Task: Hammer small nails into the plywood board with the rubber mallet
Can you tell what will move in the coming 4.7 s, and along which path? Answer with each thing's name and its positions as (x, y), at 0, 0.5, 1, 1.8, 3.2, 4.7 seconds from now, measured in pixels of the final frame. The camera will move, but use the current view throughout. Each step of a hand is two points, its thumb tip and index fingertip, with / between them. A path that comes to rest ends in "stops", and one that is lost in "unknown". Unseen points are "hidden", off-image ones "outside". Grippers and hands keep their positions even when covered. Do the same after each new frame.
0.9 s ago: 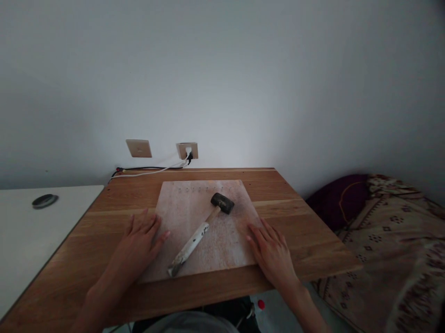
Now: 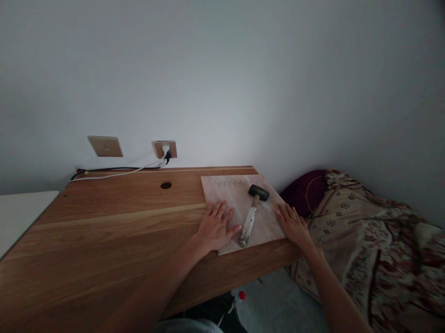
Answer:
square plywood board: (241, 207) (242, 208) (238, 209) (240, 210) (239, 212) (234, 214)
black rubber mallet with white handle: (252, 211) (253, 212) (251, 214) (251, 215) (251, 216) (246, 219)
bunch of small nails: (227, 184) (229, 184) (224, 185) (225, 187) hidden (219, 189)
left hand: (240, 227)/(234, 210) (244, 233)/(238, 217) (247, 247)/(242, 225) (237, 252)/(240, 226) (234, 209)/(237, 193) (215, 228)/(218, 209)
right hand: (279, 217)/(279, 208) (280, 214)/(279, 205) (275, 214)/(275, 205) (271, 208)/(274, 200) (271, 209)/(272, 200) (266, 210)/(267, 200)

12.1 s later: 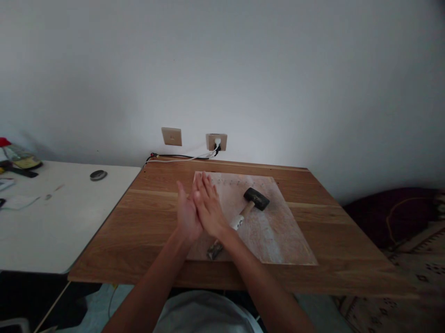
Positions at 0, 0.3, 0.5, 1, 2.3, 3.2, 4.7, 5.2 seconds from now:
left hand: (177, 180)/(203, 169) (181, 181)/(197, 168) (173, 177)/(196, 164) (162, 175)/(189, 163) (162, 180)/(190, 166) (176, 181)/(200, 163) (237, 215)/(234, 182) (219, 183)/(224, 164)
right hand: (196, 191)/(197, 173) (192, 197)/(194, 174) (201, 191)/(205, 171) (188, 222)/(195, 193) (194, 217)/(201, 191) (212, 195)/(212, 178) (268, 175)/(253, 156) (235, 176)/(223, 158)

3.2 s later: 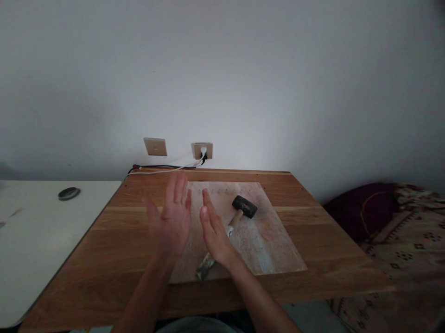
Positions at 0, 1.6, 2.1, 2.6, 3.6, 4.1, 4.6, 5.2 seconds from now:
bunch of small nails: (218, 191) (218, 191) (218, 191) (218, 191) (218, 191) (216, 187) (208, 187) (198, 186)
left hand: (156, 198)/(183, 175) (223, 229)/(220, 193) (204, 196)/(209, 175) (178, 171)/(201, 168) (206, 192)/(209, 195) (211, 176)/(209, 184) (212, 193)/(211, 193) (202, 181)/(200, 182)
right hand: (198, 209)/(198, 190) (252, 185)/(236, 165) (220, 188)/(207, 168) (190, 202)/(189, 177) (239, 188)/(239, 190) (235, 188)/(232, 190) (227, 188)/(225, 190) (219, 187)/(218, 189)

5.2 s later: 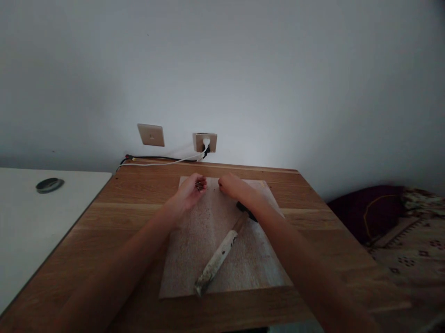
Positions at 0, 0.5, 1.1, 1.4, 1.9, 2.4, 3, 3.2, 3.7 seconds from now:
square plywood board: (227, 224) (227, 224) (227, 224) (229, 225) (199, 222) (160, 221) (226, 237) stops
black rubber mallet with white handle: (232, 235) (232, 235) (232, 235) (232, 235) (193, 231) (150, 229) (231, 253) (239, 256) (285, 262)
bunch of small nails: (200, 185) (203, 194) (220, 210) (227, 217) (195, 216) (149, 215) (219, 229) stops
right hand: (222, 186)/(221, 187) (206, 188)/(199, 189) (265, 226)/(257, 219) (288, 244)/(288, 231) (257, 253)/(256, 235) (224, 262)/(221, 240) (268, 264)/(261, 241) (236, 259)/(231, 249) (276, 253)/(278, 230)

